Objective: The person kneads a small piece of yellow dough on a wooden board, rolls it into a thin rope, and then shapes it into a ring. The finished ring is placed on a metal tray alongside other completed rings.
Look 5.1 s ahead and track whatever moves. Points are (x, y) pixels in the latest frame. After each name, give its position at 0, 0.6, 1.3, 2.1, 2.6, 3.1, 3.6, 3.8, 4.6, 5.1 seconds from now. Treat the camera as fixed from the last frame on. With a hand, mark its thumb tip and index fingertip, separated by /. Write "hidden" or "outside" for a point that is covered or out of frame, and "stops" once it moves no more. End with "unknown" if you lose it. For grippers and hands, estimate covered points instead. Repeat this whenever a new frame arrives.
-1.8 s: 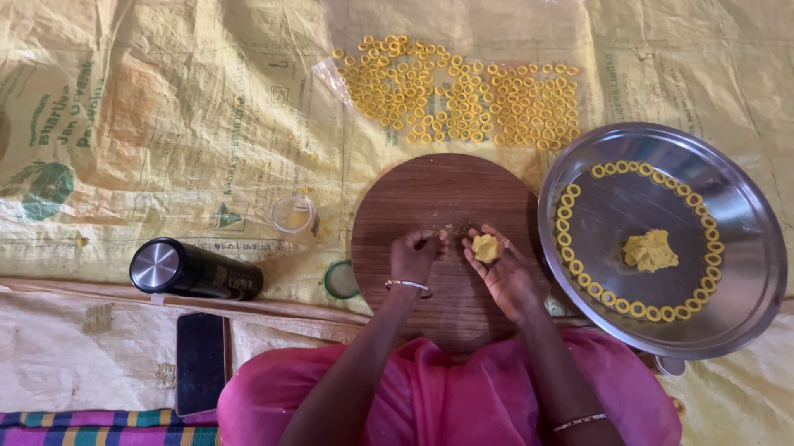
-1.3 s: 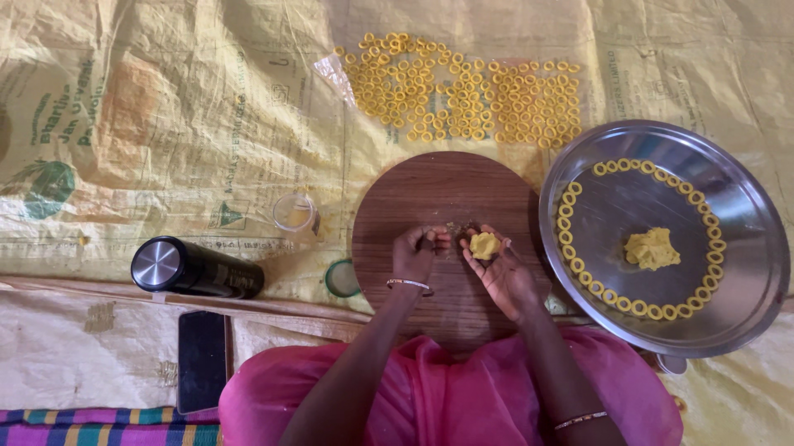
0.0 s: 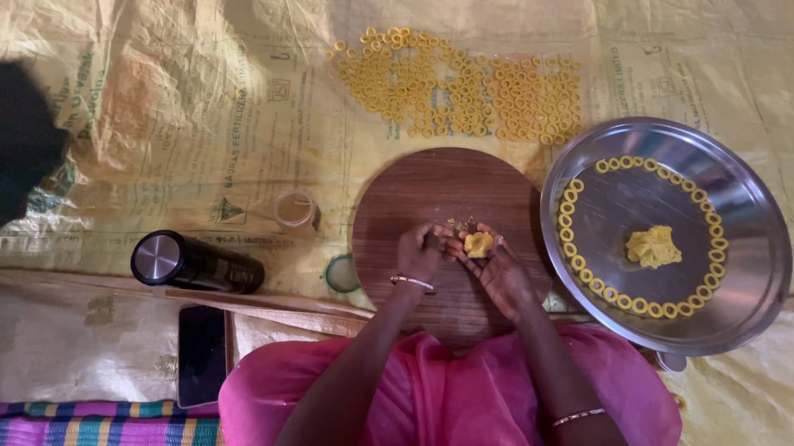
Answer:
small piece of yellow dough: (478, 244) (476, 246) (498, 237) (483, 247) (478, 247) (475, 247) (475, 244) (475, 246) stops
left hand: (436, 230)/(449, 232) (442, 226)/(450, 224) (450, 227)/(458, 229) (471, 228)/(470, 224) (464, 234)/(459, 233) (455, 235)/(460, 229) (455, 215)/(457, 220) (455, 215)/(460, 224) (468, 210)/(472, 225) (472, 217)/(475, 216)
right hand: (500, 235)/(478, 226) (496, 238)/(478, 227) (500, 239)/(496, 225) (469, 254)/(486, 216) (465, 254)/(479, 217) (459, 252)/(476, 215) (456, 252)/(473, 216) (455, 254)/(474, 219) (453, 256)/(470, 229) (452, 257)/(469, 239)

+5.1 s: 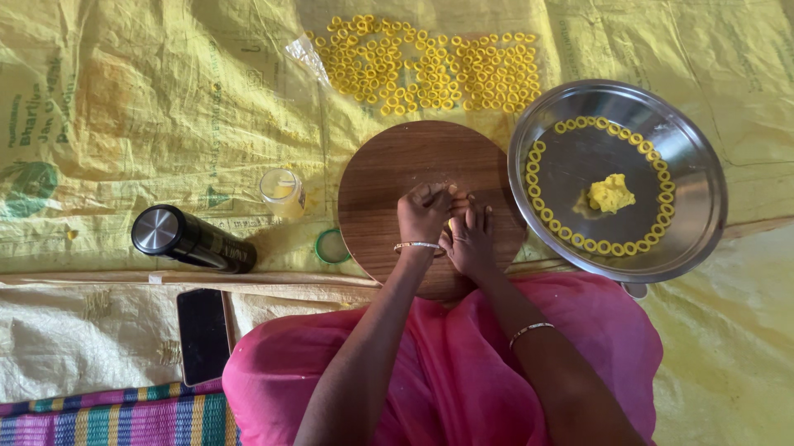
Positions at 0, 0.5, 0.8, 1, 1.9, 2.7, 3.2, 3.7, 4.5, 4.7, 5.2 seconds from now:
small piece of yellow dough: (452, 224) (449, 224) (453, 227) (455, 226) (444, 203) hidden hidden hidden (433, 244) (447, 224) (439, 161)
left hand: (449, 189)/(451, 188) (445, 188)/(440, 186) (436, 179)/(435, 180) (433, 178)/(435, 174) (426, 187)/(430, 176) (431, 186)/(432, 175) (427, 185)/(429, 173) (430, 183)/(429, 173) (413, 178)/(416, 166) (410, 172)/(413, 158) (412, 178)/(413, 167)
right hand: (434, 232)/(448, 214) (437, 236)/(448, 201) (440, 236)/(452, 201) (447, 239)/(458, 205) (428, 155)/(436, 123) (438, 224)/(434, 197) (423, 207)/(427, 168) (429, 232)/(427, 196) (437, 261)/(432, 233) (453, 232)/(439, 207) (449, 169)/(437, 155)

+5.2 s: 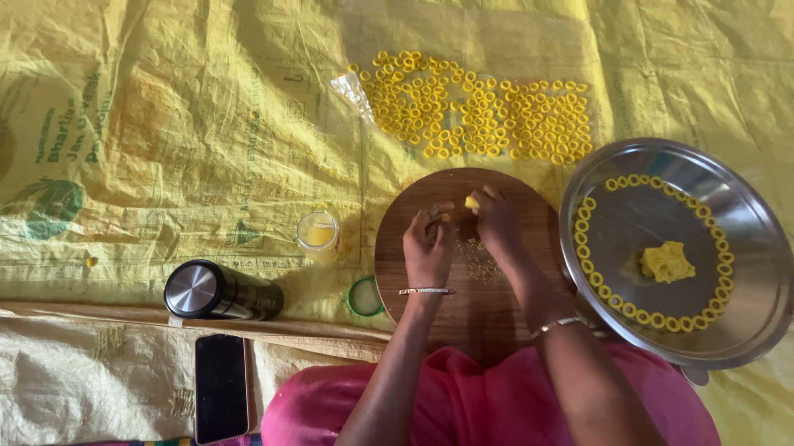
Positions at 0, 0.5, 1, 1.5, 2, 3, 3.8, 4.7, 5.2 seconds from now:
small piece of yellow dough: (473, 202) (485, 259) (473, 257) (493, 263) (511, 256) (507, 264) (472, 269) (477, 276) (480, 275)
left hand: (447, 220)/(448, 209) (497, 309)/(486, 313) (509, 378)/(522, 350) (466, 327)/(459, 327) (477, 275)/(475, 270) (465, 256)/(465, 248) (423, 307)/(407, 254) (406, 268)/(365, 222) (420, 286)/(403, 249)
right hand: (482, 209)/(469, 194) (485, 284)/(477, 279) (486, 267)/(480, 250) (485, 271)/(482, 255) (509, 255)/(504, 245) (504, 266)/(508, 252) (476, 291)/(477, 253) (485, 295)/(483, 266) (458, 230)/(457, 200)

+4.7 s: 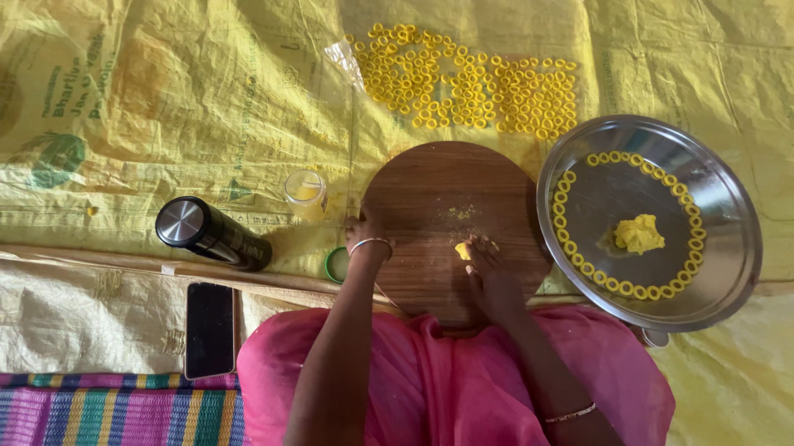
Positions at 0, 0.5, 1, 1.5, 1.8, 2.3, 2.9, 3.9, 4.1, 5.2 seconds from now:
small piece of yellow dough: (464, 250) (467, 249) (470, 248) (472, 247) (466, 231) (469, 263) (474, 243) (495, 256) (474, 255) (483, 239)
left hand: (396, 241)/(359, 195) (410, 259)/(394, 223) (414, 264)/(397, 230) (419, 258)/(401, 227) (418, 265)/(399, 233) (418, 262)/(402, 230) (416, 260)/(401, 230) stops
right hand: (470, 268)/(470, 240) (447, 204)/(448, 174) (436, 184)/(453, 150) (496, 228)/(503, 200) (467, 183)/(485, 149) (478, 246)/(483, 210) (485, 211)/(494, 178) (508, 235)/(521, 199) (475, 214)/(485, 180) (462, 194)/(471, 163)

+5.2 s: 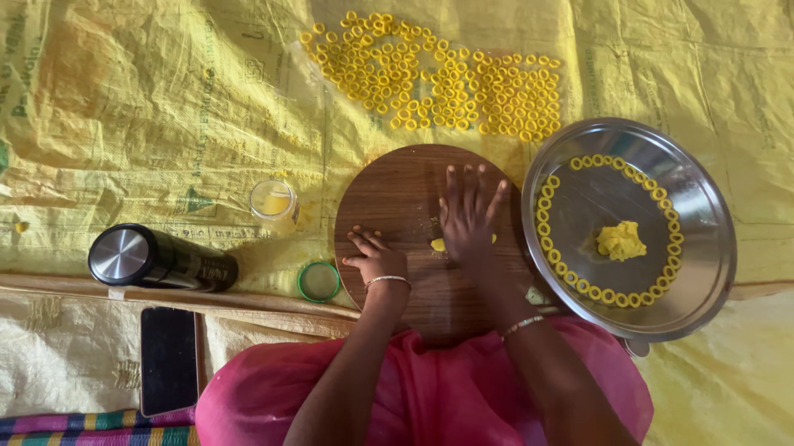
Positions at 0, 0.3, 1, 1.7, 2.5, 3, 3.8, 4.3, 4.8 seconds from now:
small piece of yellow dough: (464, 242) (439, 268) (456, 263) (472, 246) (419, 250) (430, 238) (446, 240) (465, 257) (453, 235)
left hand: (389, 260)/(374, 230) (393, 257)/(377, 229) (400, 249)/(377, 225) (406, 244)/(378, 224) (401, 248)/(382, 225) (400, 251)/(384, 227) (395, 257)/(381, 229) (395, 251)/(381, 227) (392, 260)/(379, 234)
right hand: (442, 195)/(452, 163) (444, 244)/(454, 211) (424, 254)/(433, 219) (411, 245)/(418, 207) (421, 217)/(439, 184) (415, 189)/(426, 153) (449, 200)/(453, 166) (477, 239)/(476, 207) (469, 206)/(480, 173)

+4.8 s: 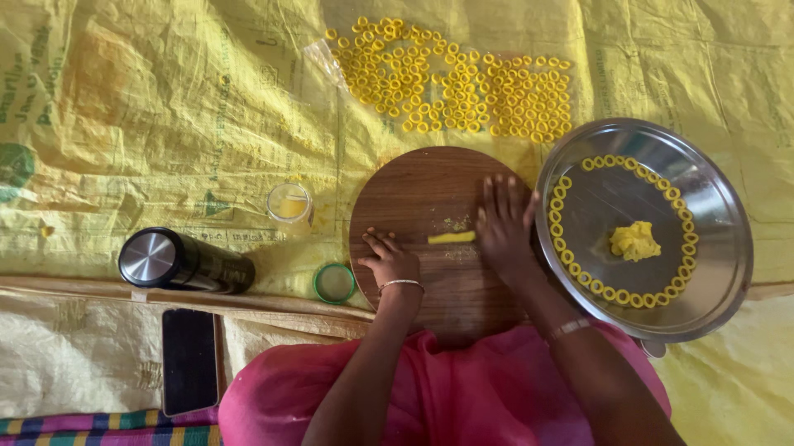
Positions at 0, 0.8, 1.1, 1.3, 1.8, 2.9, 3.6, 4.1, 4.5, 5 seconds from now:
small piece of yellow dough: (464, 237) (474, 227) (483, 240) (479, 221) (487, 243) (476, 236) (478, 254) (472, 233) (470, 238) (466, 252)
right hand: (479, 208)/(490, 175) (488, 191)/(501, 160) (504, 226)/(511, 196) (491, 180)/(503, 145) (512, 233)/(527, 199) (460, 242)/(466, 207) (449, 284)/(448, 247) (424, 250)/(431, 210) (420, 256)/(422, 219) (422, 290)/(426, 252)

